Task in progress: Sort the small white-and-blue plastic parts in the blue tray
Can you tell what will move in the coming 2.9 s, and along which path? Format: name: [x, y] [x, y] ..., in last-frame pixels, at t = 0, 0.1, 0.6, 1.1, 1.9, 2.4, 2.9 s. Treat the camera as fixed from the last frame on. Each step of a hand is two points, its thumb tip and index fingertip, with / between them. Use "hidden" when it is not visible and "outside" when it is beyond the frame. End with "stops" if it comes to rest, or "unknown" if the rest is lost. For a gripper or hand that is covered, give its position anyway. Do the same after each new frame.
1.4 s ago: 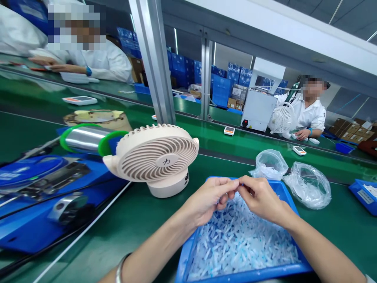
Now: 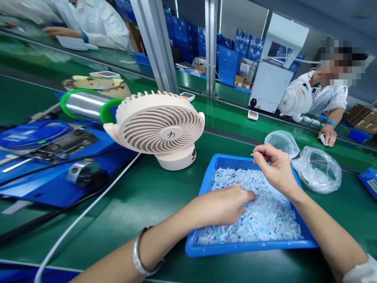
small white-and-blue plastic part: [252, 155] [252, 155] [249, 158] [245, 159] [245, 160] stops
left hand: [245, 211]/[253, 214] [243, 211]/[246, 219] [247, 174]/[249, 180] [247, 159]/[244, 169] [248, 156]/[242, 168] [249, 156]/[243, 169] [249, 157]/[240, 171]
right hand: [256, 154]/[252, 157] [255, 154]/[252, 158] [253, 159]/[249, 160] [248, 160]/[245, 165] [248, 160]/[246, 166] [249, 161]/[246, 167] [247, 163]/[244, 170]

